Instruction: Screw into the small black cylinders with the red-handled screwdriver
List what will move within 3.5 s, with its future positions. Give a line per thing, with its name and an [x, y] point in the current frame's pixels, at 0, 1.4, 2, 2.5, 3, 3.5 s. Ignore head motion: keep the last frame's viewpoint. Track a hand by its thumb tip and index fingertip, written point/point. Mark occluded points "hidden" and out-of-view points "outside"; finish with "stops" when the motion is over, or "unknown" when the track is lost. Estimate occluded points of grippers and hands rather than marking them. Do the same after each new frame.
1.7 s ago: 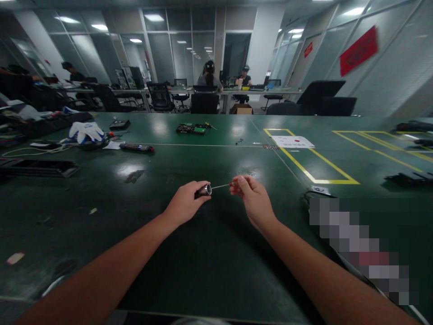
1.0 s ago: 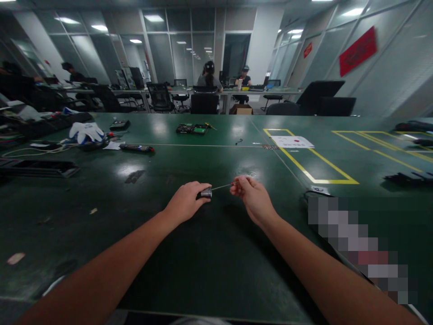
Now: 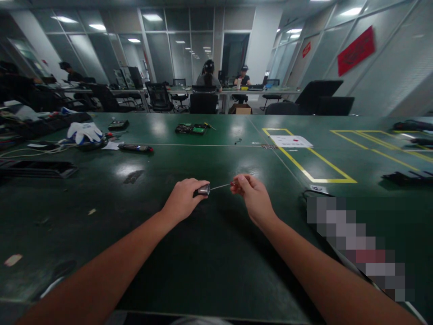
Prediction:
left hand: [205, 195]/[210, 183] [206, 195]/[210, 182] [207, 196]/[211, 184] [204, 198]/[208, 189] [204, 195]/[208, 180] [217, 204]/[212, 200]
right hand: [238, 175]/[235, 180] [238, 175]/[234, 179] [240, 175]/[235, 178] [242, 173]/[239, 179] [246, 172]/[242, 177] [247, 172]/[243, 177]

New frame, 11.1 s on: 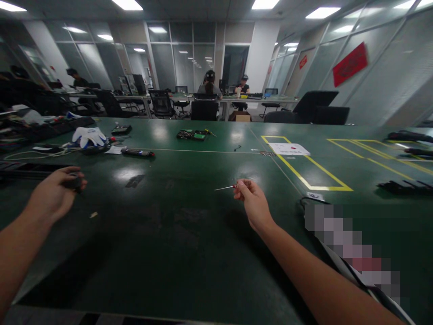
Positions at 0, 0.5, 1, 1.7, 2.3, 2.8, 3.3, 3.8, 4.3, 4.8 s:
small black cylinder: [72, 182] [180, 179] [204, 195] stops
left hand: [79, 181]/[78, 172] [191, 188]/[189, 175] [212, 204]/[213, 192] [209, 202]/[211, 189] stops
right hand: [238, 180]/[237, 183] [242, 178]/[237, 187] [249, 176]/[243, 184] [231, 190]/[228, 189] [235, 184]/[230, 187] [242, 179]/[237, 184] [235, 182]/[231, 185] [232, 185]/[229, 187] [239, 180]/[237, 186] [233, 185]/[229, 186]

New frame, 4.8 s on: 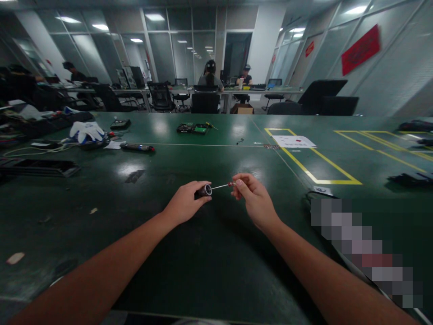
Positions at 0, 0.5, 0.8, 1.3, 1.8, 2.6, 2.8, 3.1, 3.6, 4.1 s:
right hand: [237, 179]/[233, 180] [237, 178]/[232, 182] [244, 174]/[242, 181] [237, 177]/[233, 181] [237, 178]/[232, 182] [241, 176]/[236, 182] [239, 177]/[233, 182] [237, 179]/[232, 183] [237, 178]/[232, 182] [244, 175]/[238, 181]

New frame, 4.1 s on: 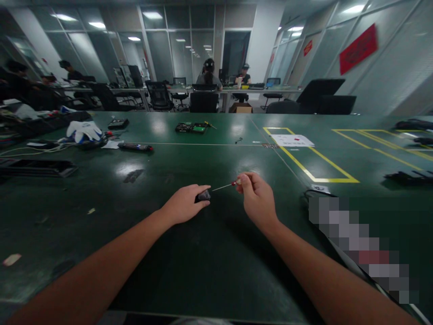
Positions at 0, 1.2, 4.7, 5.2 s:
left hand: [207, 201]/[210, 187] [215, 203]/[213, 200] unknown

